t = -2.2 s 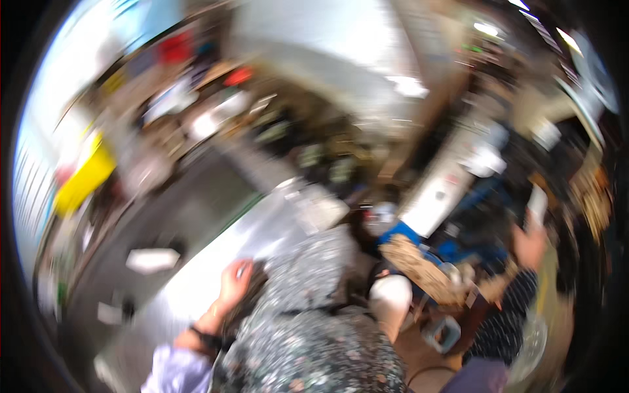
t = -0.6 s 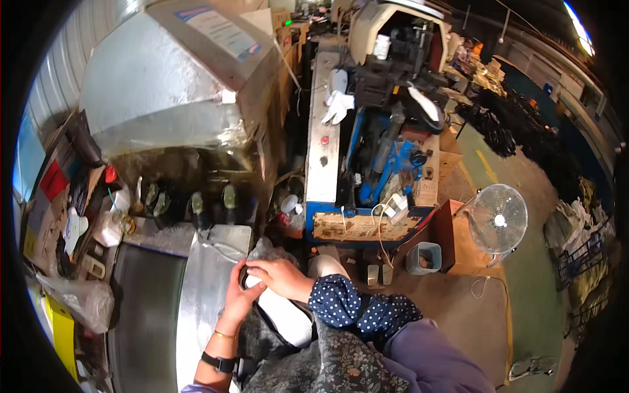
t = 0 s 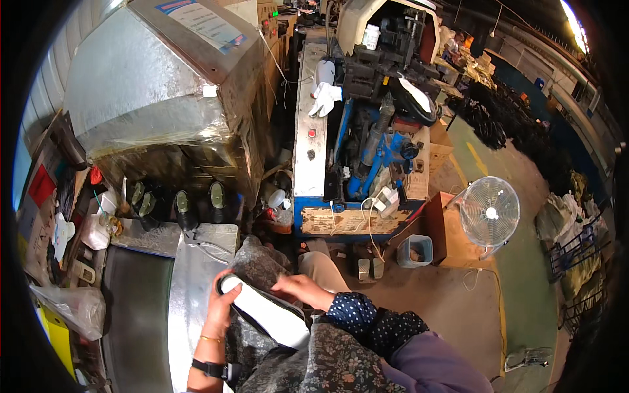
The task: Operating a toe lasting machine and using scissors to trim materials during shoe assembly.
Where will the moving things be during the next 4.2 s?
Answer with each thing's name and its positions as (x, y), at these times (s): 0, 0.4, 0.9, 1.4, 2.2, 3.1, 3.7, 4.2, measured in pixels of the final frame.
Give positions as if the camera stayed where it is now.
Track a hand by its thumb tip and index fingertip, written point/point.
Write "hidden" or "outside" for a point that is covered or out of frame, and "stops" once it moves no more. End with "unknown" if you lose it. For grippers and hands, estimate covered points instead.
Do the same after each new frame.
black leather shoe on a last: (414, 99) (414, 99) (414, 99) (414, 99) (409, 129) (386, 143) (299, 330) (213, 191)
black leather shoe on a last: (265, 311) (268, 309) (273, 307) (248, 309) (185, 305) (196, 313) (196, 313) (195, 294)
left hand: (241, 285)/(231, 269) (245, 281)/(234, 268) (240, 271)/(243, 259) (250, 300)/(219, 284) (227, 342)/(187, 323) (279, 266)/(279, 255) (281, 316)/(268, 296) (214, 308)/(182, 303)
right hand: (276, 282)/(270, 290) (261, 298)/(269, 292) (279, 287)/(277, 282) (256, 297)/(258, 280) (365, 151)/(360, 136) (390, 192)/(411, 155) (318, 308)/(303, 300) (207, 196)/(213, 179)

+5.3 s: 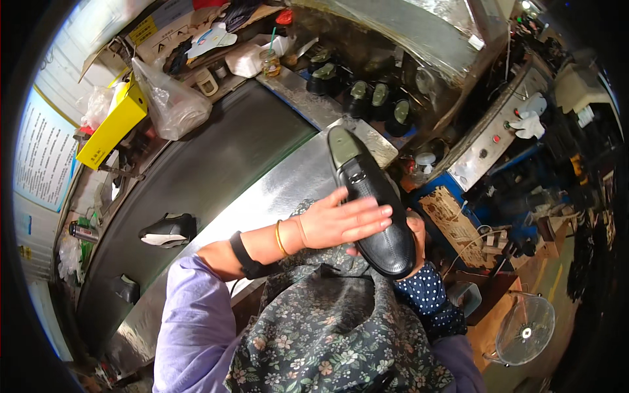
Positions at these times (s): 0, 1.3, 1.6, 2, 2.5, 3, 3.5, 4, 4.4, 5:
black leather shoe on a last: (371, 201) (571, 202) (572, 199) (569, 206) (566, 215) (562, 224) stops
black leather shoe on a last: (168, 231) (168, 231) (168, 231) (168, 231) (174, 194) (196, 189) (384, 253) (386, 241) (374, 239) (378, 240)
left hand: (361, 245)/(382, 218) (363, 244)/(366, 241) (365, 244)/(369, 240) (261, 213)/(256, 206) (194, 211)/(173, 194) (198, 199)/(191, 189) (359, 223)/(358, 182) (374, 209)/(374, 180) (376, 202)/(374, 186) (381, 205)/(377, 188)
right hand: (414, 217)/(367, 205) (547, 217)/(564, 202) (549, 212)/(565, 198) unknown

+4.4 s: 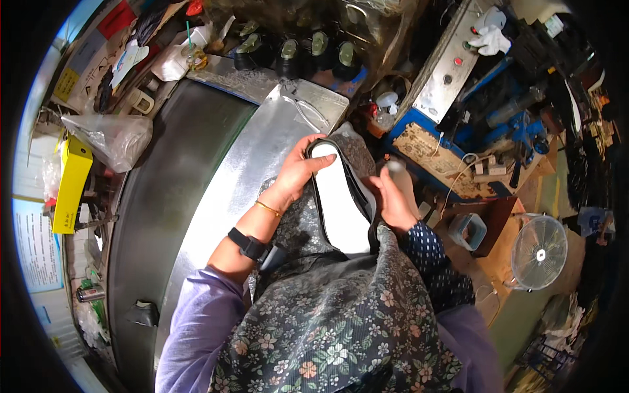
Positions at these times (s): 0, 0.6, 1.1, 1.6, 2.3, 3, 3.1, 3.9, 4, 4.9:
black leather shoe on a last: (341, 198) (346, 201) (326, 197) (329, 207) (343, 227) (346, 229) (341, 227) (347, 235) (344, 233) (241, 155)
metal lasting pliers: (307, 111) (307, 111) (307, 111) (307, 111) (411, 146) (363, 222) (357, 225) (367, 222) (359, 217) (298, 131)
left hand: (336, 155)/(331, 138) (344, 156)/(336, 139) (317, 156)/(309, 169) (315, 232)/(318, 198) (332, 249)/(335, 215) (340, 242)/(334, 214) (335, 239)/(331, 213) (345, 251)/(340, 217) (338, 253)/(342, 218) (254, 213)/(235, 177)
right hand: (374, 172)/(354, 186) (364, 205)/(363, 201) (333, 192)/(349, 185) (358, 116)/(359, 112) (410, 174)/(407, 184) (375, 240)/(381, 241) (367, 242)/(374, 238) (369, 243)/(376, 242) (364, 238)/(370, 238) (411, 120)/(412, 101)

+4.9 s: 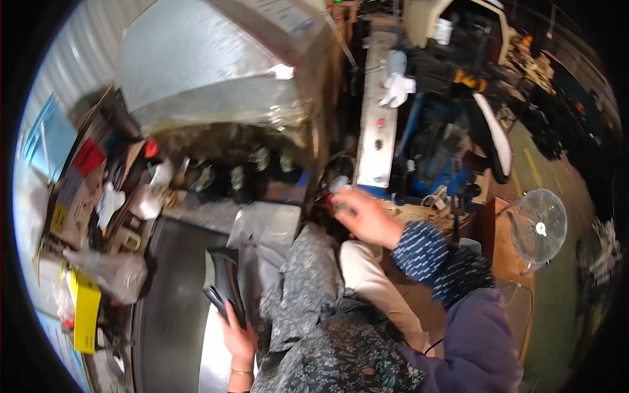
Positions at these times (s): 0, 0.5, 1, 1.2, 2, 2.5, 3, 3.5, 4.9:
black leather shoe on a last: (491, 138) (481, 120) (304, 261) (337, 320) (237, 189) stops
black leather shoe on a last: (225, 285) (243, 287) (237, 294) (237, 294) (239, 276) (249, 240) (482, 120) (480, 121) hidden
black leather shoe on a last: outside outside outside outside outside outside hidden hidden (163, 384)
left hand: (252, 327)/(226, 303) (278, 320)/(266, 303) (290, 246)/(291, 238) (350, 324)/(334, 297) (260, 290)/(232, 281) (255, 259)/(249, 248) (306, 315)/(302, 303) (308, 312)/(306, 302) (173, 370)/(171, 370)
right hand: (344, 216)/(340, 199) (480, 144)/(492, 115) (349, 277)/(351, 213) (362, 307)/(345, 289) (231, 207)/(252, 181) (277, 281)/(279, 235) (480, 148)/(488, 117) (480, 146)/(482, 116) (399, 223)/(407, 213)

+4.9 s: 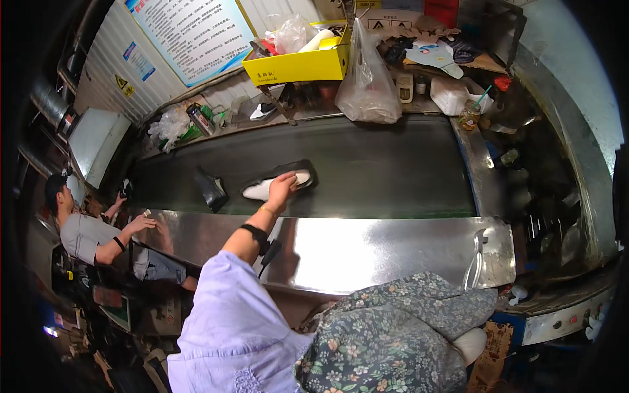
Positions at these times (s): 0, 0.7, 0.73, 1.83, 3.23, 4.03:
black leather shoe on a last: (278, 183) (466, 273) (481, 297) (462, 372) (462, 346) (461, 322)
left hand: (292, 180)/(289, 176) (422, 276)/(421, 254) (429, 298)/(433, 270) (460, 352)/(489, 321) (476, 323)/(488, 304) (476, 284)/(461, 282)
right hand: (505, 378)/(510, 380) (514, 288)/(527, 272) (523, 287)/(533, 275) (473, 345)/(488, 328) (473, 340)/(460, 337) (463, 320)/(466, 317)

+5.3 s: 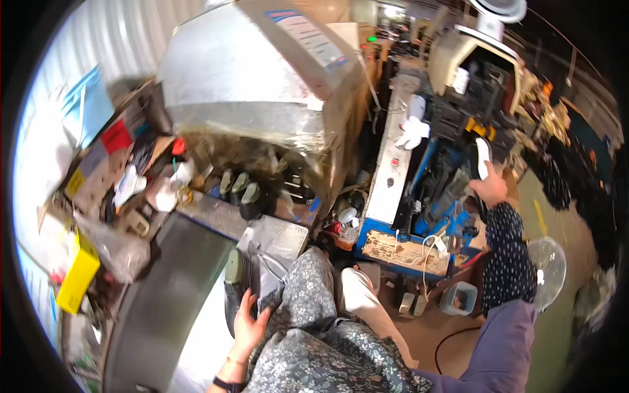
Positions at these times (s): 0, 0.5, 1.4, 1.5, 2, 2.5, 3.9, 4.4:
black leather shoe on a last: (481, 165) (316, 262) (300, 214) (295, 202) stops
black leather shoe on a last: (238, 290) (234, 295) (233, 281) (226, 290) (424, 191) (483, 160) hidden hidden
black leather shoe on a last: outside outside outside outside hidden hidden (140, 386) (139, 357)
left hand: (270, 314)/(252, 293) (313, 260)/(287, 231) (251, 292)/(224, 274) (241, 283)/(221, 275) (312, 318)/(311, 290) (308, 322)/(307, 307) (149, 374)/(151, 385) (159, 371)/(147, 374)
right hand: (474, 184)/(489, 161) (348, 289)/(356, 241) (299, 219)/(305, 211) (272, 246)/(277, 231) (434, 226)/(444, 189) (477, 188)/(485, 157) (387, 252)/(388, 243) (362, 280)/(362, 273)

